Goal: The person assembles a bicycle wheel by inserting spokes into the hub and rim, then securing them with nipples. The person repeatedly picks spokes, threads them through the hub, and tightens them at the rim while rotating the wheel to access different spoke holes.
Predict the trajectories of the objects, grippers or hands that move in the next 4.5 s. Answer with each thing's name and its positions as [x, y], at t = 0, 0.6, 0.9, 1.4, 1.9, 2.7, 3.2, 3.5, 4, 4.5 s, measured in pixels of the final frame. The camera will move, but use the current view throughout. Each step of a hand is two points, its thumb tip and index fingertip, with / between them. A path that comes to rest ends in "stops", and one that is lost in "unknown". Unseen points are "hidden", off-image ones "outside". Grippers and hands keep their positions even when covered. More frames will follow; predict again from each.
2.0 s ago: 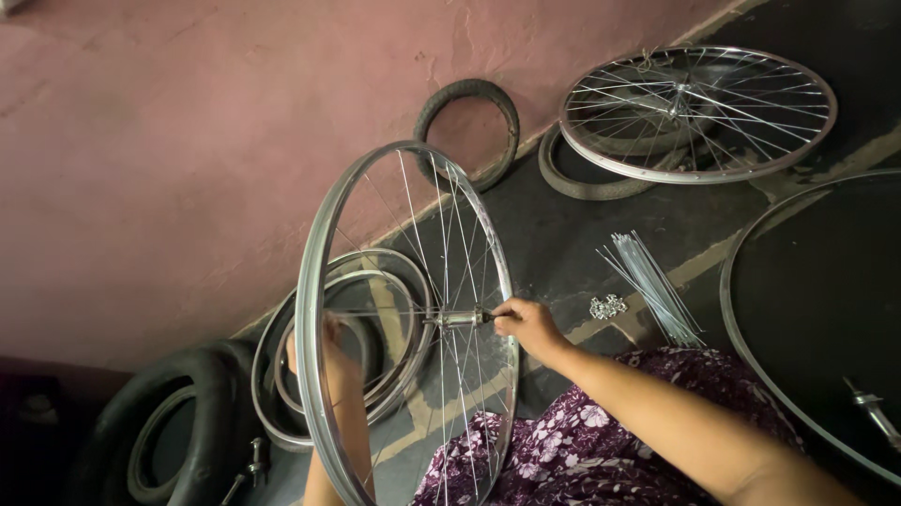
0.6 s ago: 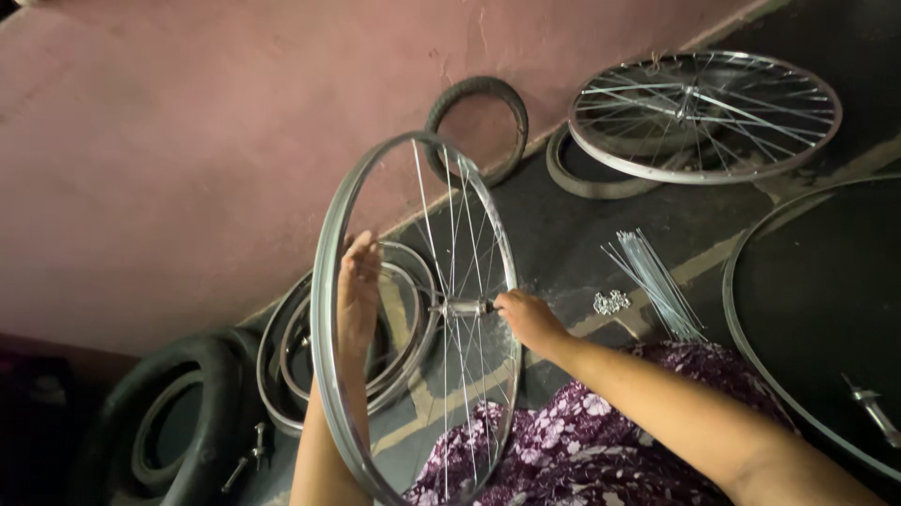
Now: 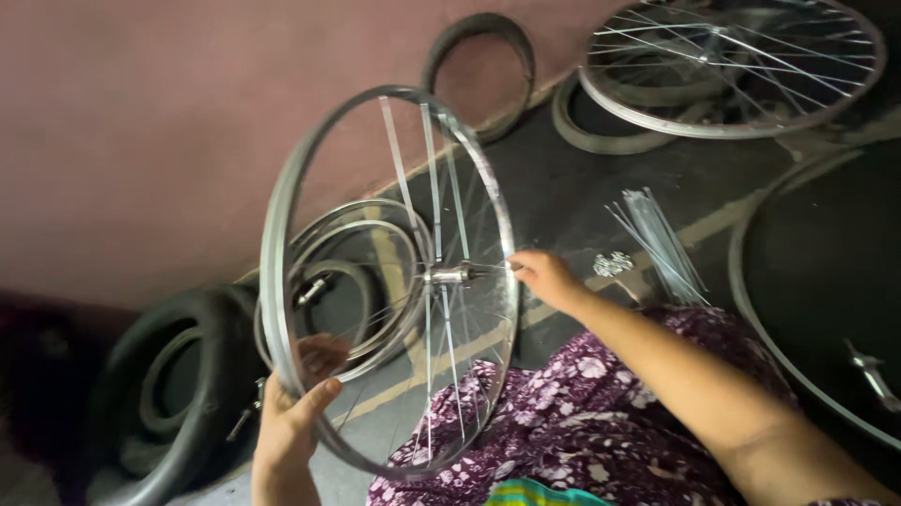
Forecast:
partly laced bicycle wheel: [391, 281] [359, 298] [341, 310] [336, 312] [399, 276] [421, 267] [443, 247] [470, 235] [469, 250] [479, 251]
left hand: [327, 384]/[330, 343] [287, 441]/[297, 414] [256, 459]/[264, 429] [247, 471]/[254, 435] [345, 416]/[353, 374] [421, 425]/[406, 366] [466, 343]/[456, 323] [545, 301]/[535, 274] [541, 297]/[543, 290] [542, 306]/[546, 303]
right hand: [516, 269]/[507, 258] [626, 288]/[627, 279] [620, 280]/[627, 279] [622, 271]/[629, 280] [536, 279]/[531, 266] [464, 313]/[450, 307] [516, 370]/[515, 368] [536, 425]/[535, 421] [572, 421]/[569, 416] [591, 430]/[585, 427]

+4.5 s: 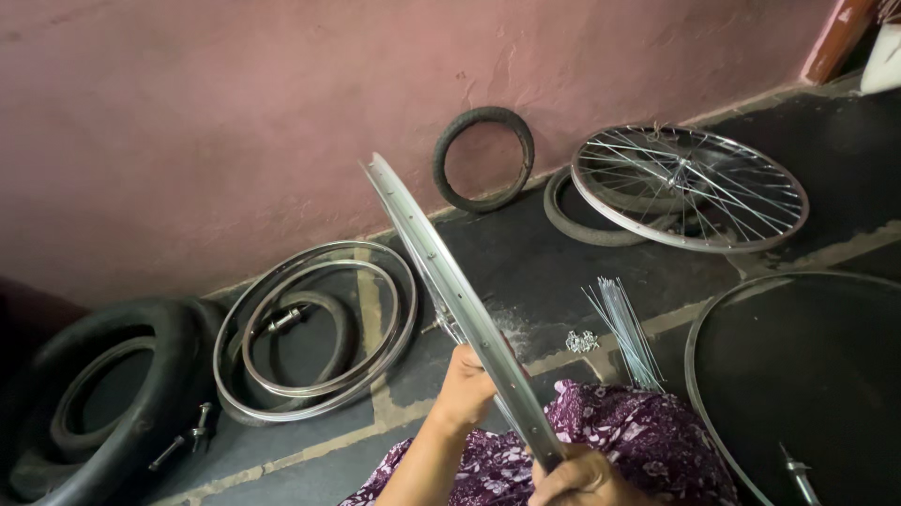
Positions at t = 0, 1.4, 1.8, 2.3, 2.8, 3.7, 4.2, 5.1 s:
partly laced bicycle wheel: [462, 309] [442, 302] [437, 295] [441, 300] stops
small spoke nipple: hidden [515, 378] [507, 380] [521, 384] [537, 400] hidden hidden hidden
left hand: [513, 372]/[517, 370] [504, 378]/[509, 372] [494, 380]/[504, 373] [505, 383]/[512, 376] [507, 383]/[515, 378] [504, 384]/[519, 375] [496, 377]/[505, 375] [506, 382]/[512, 381]
right hand: outside/[538, 504] [517, 393]/[518, 379] [508, 397]/[507, 380] [524, 408]/[515, 386] [536, 418]/[550, 395] [539, 420]/[548, 400] [538, 423]/[543, 405] [537, 421]/[539, 402]

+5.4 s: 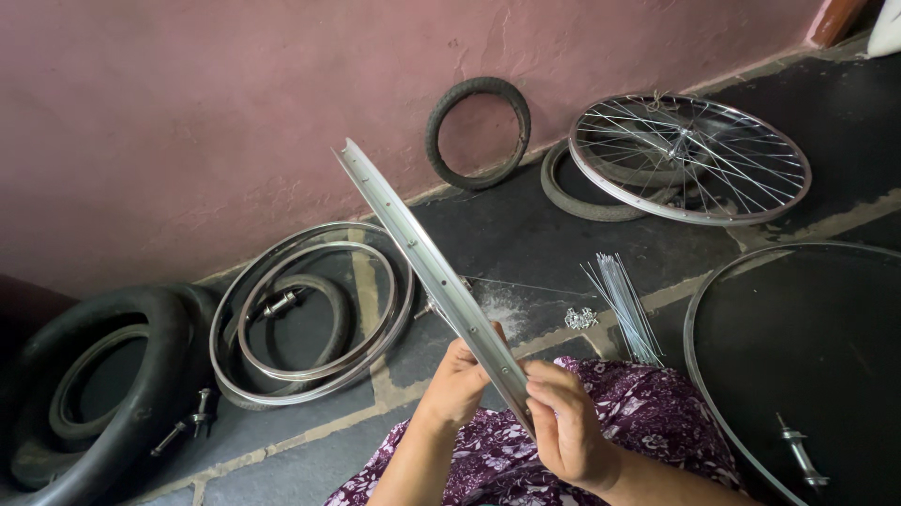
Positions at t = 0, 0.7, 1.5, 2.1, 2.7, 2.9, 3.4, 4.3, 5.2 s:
partly laced bicycle wheel: [441, 287] [412, 278] [359, 304] [343, 306] [329, 313] [330, 312] [360, 301] [324, 314] [330, 313]
thin metal spoke: [518, 285] [517, 289] [470, 328] hidden hidden hidden hidden hidden hidden
thin metal spoke: hidden hidden hidden hidden hidden hidden hidden [495, 328] [465, 358]
left hand: [498, 362]/[502, 364] [435, 370]/[437, 321] [293, 458]/[276, 406] [267, 479]/[250, 432] [276, 484]/[257, 433] [289, 494]/[263, 445] [282, 451]/[231, 401] [236, 453]/[205, 421] [253, 457]/[220, 424]
right hand: [534, 401]/[534, 384] [470, 412]/[472, 383] [505, 359]/[493, 348] [586, 302]/[571, 303] [623, 341]/[624, 343] [625, 341]/[629, 343] [624, 343]/[627, 345] [534, 369]/[524, 354] [509, 369]/[497, 358]

